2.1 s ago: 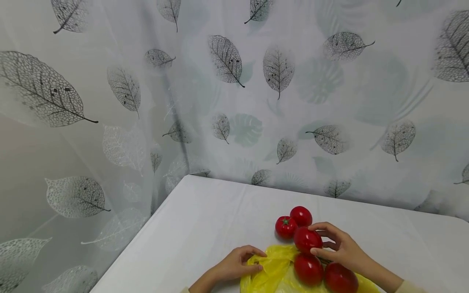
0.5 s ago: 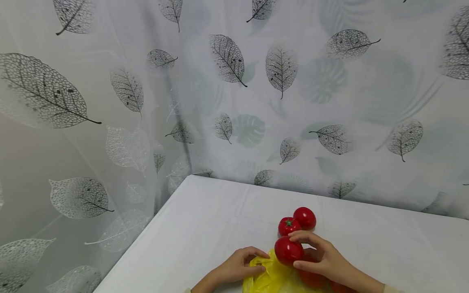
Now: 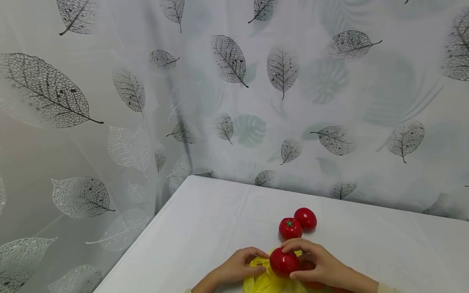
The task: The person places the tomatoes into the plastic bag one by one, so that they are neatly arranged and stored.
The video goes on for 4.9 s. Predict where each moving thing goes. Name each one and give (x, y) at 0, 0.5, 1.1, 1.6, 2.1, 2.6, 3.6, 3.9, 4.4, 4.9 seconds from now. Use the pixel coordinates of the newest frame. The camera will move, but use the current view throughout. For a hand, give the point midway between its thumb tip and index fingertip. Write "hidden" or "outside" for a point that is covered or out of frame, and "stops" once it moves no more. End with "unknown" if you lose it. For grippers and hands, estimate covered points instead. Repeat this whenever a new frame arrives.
red tomato: (284, 262) (282, 268) (282, 275) (284, 277) stops
right hand: (289, 261) (285, 268) (284, 276) (287, 274) (288, 272) (291, 264) (295, 234) (299, 226) (302, 217) (305, 215)

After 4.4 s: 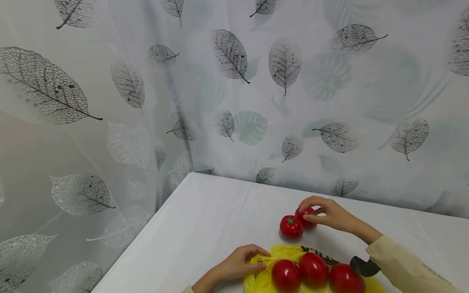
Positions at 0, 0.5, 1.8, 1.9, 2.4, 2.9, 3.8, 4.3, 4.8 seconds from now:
red tomato: (306, 216) (306, 216) (307, 215) (306, 215) (309, 215) (312, 217) (309, 231) (308, 243) (307, 260)
right hand: (303, 215) (307, 213) (305, 214) (305, 214) (308, 214) (312, 217) (308, 231) (309, 243) (308, 259)

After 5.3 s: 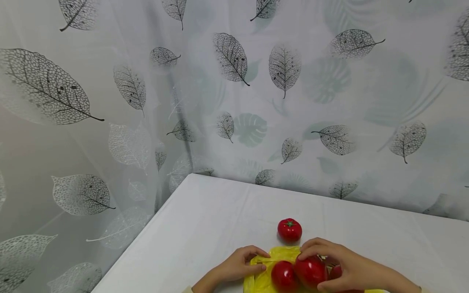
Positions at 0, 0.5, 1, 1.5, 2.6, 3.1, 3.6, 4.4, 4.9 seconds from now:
red tomato: (311, 272) (310, 286) (312, 290) hidden hidden hidden hidden hidden hidden
right hand: (310, 271) (311, 287) outside outside outside (315, 290) (316, 270) (310, 245) (308, 229)

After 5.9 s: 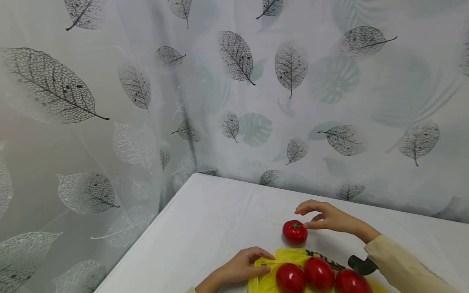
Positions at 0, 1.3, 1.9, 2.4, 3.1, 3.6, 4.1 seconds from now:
red tomato with green stem: (295, 232) (295, 231) (297, 231) (301, 234) (314, 243) (326, 254) (341, 273)
right hand: (302, 219) (296, 229) (298, 230) (302, 232) (314, 241) (328, 252) (342, 267)

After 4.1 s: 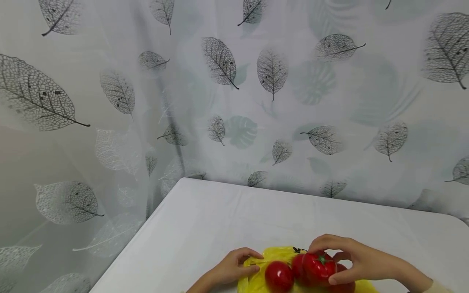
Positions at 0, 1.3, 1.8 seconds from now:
red tomato with green stem: (320, 269) (334, 287) hidden
right hand: (321, 263) outside outside

